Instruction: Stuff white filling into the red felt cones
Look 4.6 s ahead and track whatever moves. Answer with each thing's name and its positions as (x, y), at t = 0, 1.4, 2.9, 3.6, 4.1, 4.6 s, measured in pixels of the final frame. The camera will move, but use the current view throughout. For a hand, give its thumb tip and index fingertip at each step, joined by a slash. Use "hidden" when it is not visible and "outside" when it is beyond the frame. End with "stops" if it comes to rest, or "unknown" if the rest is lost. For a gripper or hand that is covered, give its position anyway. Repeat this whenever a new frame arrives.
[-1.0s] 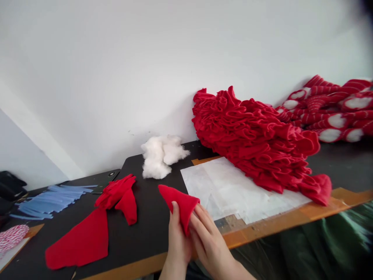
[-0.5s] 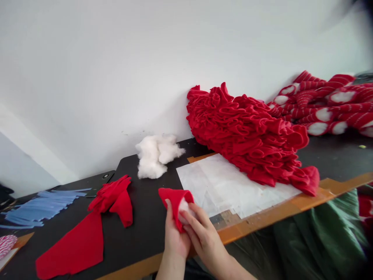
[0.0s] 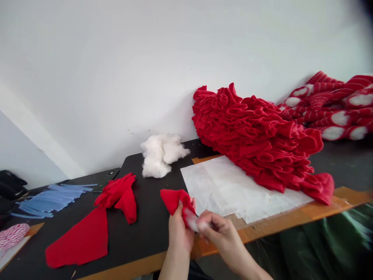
red felt cone: (178, 203) (197, 202) (192, 214) (162, 193) (176, 170) (173, 165)
small tuft of white filling: hidden hidden hidden hidden (176, 159) (215, 143)
left hand: (180, 199)/(182, 197) (204, 213)/(205, 217) (192, 208)/(195, 204) (163, 183)/(163, 185) (179, 170)/(180, 163) (175, 158)/(173, 156)
right hand: (199, 224)/(202, 234) (209, 210)/(201, 208) (198, 235)/(184, 230) (189, 173)/(180, 165) (178, 159)/(175, 160) (212, 146)/(212, 143)

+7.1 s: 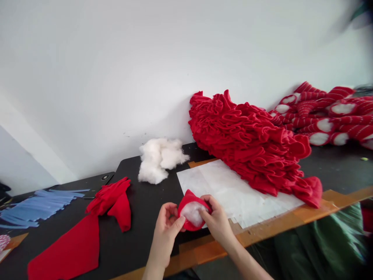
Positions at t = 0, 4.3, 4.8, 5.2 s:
dark smartphone: hidden (108, 175) (106, 174) (96, 168)
left hand: (183, 214)/(179, 208) (112, 180)/(104, 180) (110, 180)/(101, 177) (103, 174)/(100, 162)

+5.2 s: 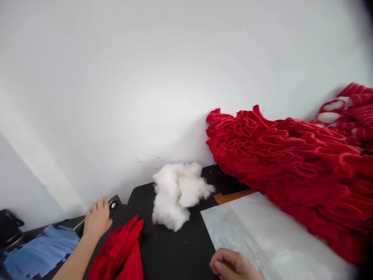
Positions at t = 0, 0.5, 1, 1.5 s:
dark smartphone: (99, 215) outside outside outside
left hand: (109, 217)/(107, 199) outside/(88, 279) outside outside

